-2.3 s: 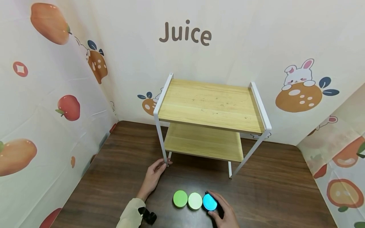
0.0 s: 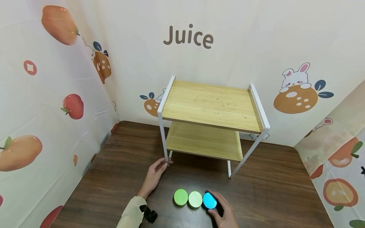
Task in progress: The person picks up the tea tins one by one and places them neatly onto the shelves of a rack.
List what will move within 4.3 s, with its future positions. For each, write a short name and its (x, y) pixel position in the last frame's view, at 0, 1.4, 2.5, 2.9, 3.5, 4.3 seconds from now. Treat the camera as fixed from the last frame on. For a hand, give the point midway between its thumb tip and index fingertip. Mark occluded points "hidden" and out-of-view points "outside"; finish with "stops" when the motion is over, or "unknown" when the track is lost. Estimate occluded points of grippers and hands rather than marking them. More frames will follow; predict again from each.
blue round tea tin: (210, 201) (211, 200) (202, 168) (192, 151) (179, 121) (175, 103)
right hand: (208, 202) (209, 201) (199, 171) (189, 154) (174, 123) (169, 104)

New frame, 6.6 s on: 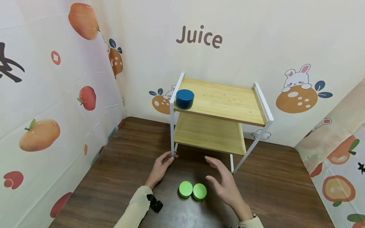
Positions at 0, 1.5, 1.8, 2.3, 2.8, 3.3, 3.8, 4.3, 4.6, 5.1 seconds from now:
right hand: (206, 168) (199, 186) (200, 187) (200, 188) (197, 192) (198, 195) stops

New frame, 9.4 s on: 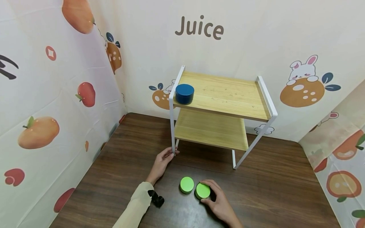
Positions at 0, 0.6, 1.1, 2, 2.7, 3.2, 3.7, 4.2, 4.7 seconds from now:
green round tea tin: (203, 191) (203, 191) (202, 189) (204, 181) (205, 166) (206, 151) (209, 136) (213, 121) (215, 104)
right hand: (200, 193) (200, 192) (200, 192) (201, 183) (201, 167) (203, 153) (206, 138) (210, 121) (213, 104)

